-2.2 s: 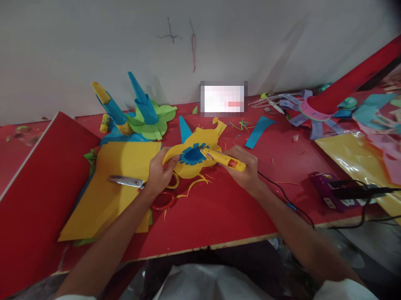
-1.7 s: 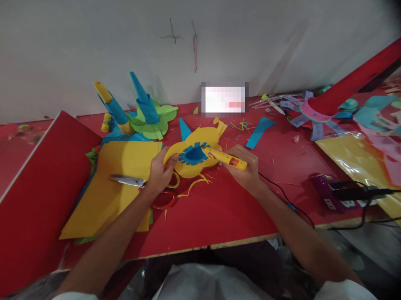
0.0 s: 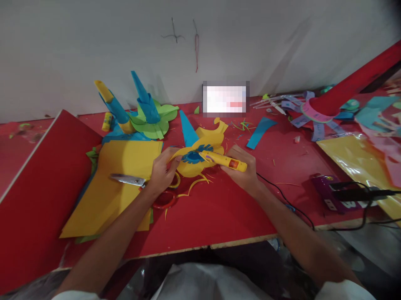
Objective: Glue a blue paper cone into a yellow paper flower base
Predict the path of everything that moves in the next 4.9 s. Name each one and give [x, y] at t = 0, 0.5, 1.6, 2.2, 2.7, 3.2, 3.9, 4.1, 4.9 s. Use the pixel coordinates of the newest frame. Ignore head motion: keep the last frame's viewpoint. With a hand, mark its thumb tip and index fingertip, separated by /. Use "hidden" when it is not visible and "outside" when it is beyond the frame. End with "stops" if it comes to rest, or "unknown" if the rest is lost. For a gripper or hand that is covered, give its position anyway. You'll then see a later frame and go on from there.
yellow hot glue gun: [226, 161] [227, 161] [223, 160] [219, 161] [217, 160] [215, 160] [226, 154] [224, 157] [232, 153]
right hand: [219, 162]/[227, 166] [220, 162]/[225, 165] [217, 159]/[218, 160] [216, 161]/[216, 161] [214, 161]/[214, 160] [210, 163]/[211, 160] [219, 155]/[222, 156] [217, 158]/[218, 158] [228, 154]/[233, 160]

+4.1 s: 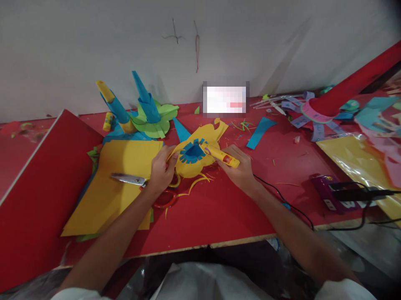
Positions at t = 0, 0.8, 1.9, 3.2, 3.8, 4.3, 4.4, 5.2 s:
yellow hot glue gun: [224, 157] [232, 153] [234, 153] [230, 154] [230, 153] [230, 152] [231, 153] [236, 152]
right hand: [217, 158]/[218, 158] [228, 153]/[233, 160] [230, 155]/[239, 160] [226, 154]/[232, 159] [225, 154]/[231, 159] [227, 156]/[235, 159] [227, 156]/[235, 160] [232, 155]/[242, 160]

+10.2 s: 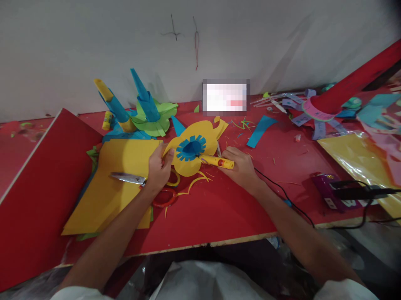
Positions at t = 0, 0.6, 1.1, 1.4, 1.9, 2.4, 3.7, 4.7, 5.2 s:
yellow hot glue gun: [219, 162] [220, 160] [211, 162] [214, 158] [209, 164] [207, 166] [208, 166] [211, 166] [212, 165]
right hand: [217, 162]/[225, 166] [215, 163]/[217, 161] [209, 170]/[205, 159] [211, 166]/[209, 155] [210, 171]/[204, 159] [209, 171]/[203, 160] [209, 173]/[205, 162] [212, 172]/[207, 161] [213, 171]/[208, 159]

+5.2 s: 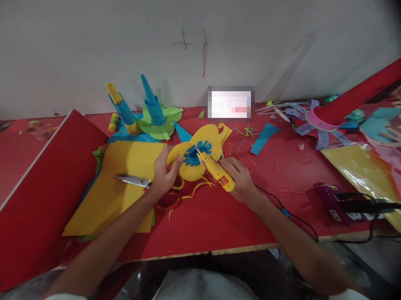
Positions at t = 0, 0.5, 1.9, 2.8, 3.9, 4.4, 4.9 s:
yellow paper flower with blue cone: [196, 152] [195, 144] [200, 148] [201, 149] [199, 147] [193, 149] [198, 150]
yellow hot glue gun: [217, 171] [229, 164] [246, 154] [241, 158] [242, 157] [242, 157] [243, 161]
left hand: [181, 155]/[181, 153] [194, 130]/[188, 132] [201, 130]/[202, 125] [205, 134]/[208, 132] [201, 133]/[199, 133] [184, 148]/[190, 133] [195, 130]/[193, 133]
right hand: [217, 177]/[213, 165] [222, 169]/[222, 158] [236, 158]/[236, 160] [231, 163]/[233, 162] [232, 162]/[233, 161] [233, 162]/[234, 161] [233, 165]/[232, 162]

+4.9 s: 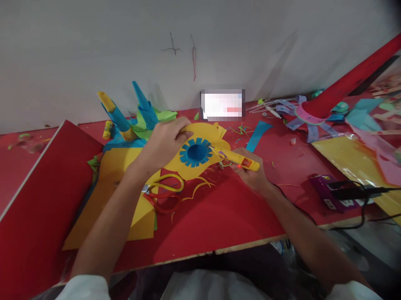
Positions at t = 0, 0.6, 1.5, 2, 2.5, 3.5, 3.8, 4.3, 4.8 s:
yellow paper flower with blue cone: [195, 152] [201, 156] [201, 157] [202, 157] [202, 158] [188, 143] [185, 158] [191, 172] [194, 171]
yellow hot glue gun: [239, 159] [235, 158] [234, 160] [236, 163] [233, 161] [243, 155] [243, 145] [232, 154] [228, 149]
left hand: [190, 133]/[188, 136] [199, 142]/[200, 146] [201, 141]/[196, 147] [202, 139]/[196, 147] [202, 140]/[196, 147] [180, 123]/[180, 131] [186, 137]/[184, 143] [197, 153]/[198, 154] [193, 147]/[198, 147]
right hand: [230, 164]/[229, 161] [226, 164]/[227, 163] [226, 166]/[227, 166] [227, 168]/[226, 164] [225, 167]/[226, 161] [233, 159]/[233, 156] [237, 149]/[238, 150] [240, 159]/[234, 152] [228, 165]/[217, 154]

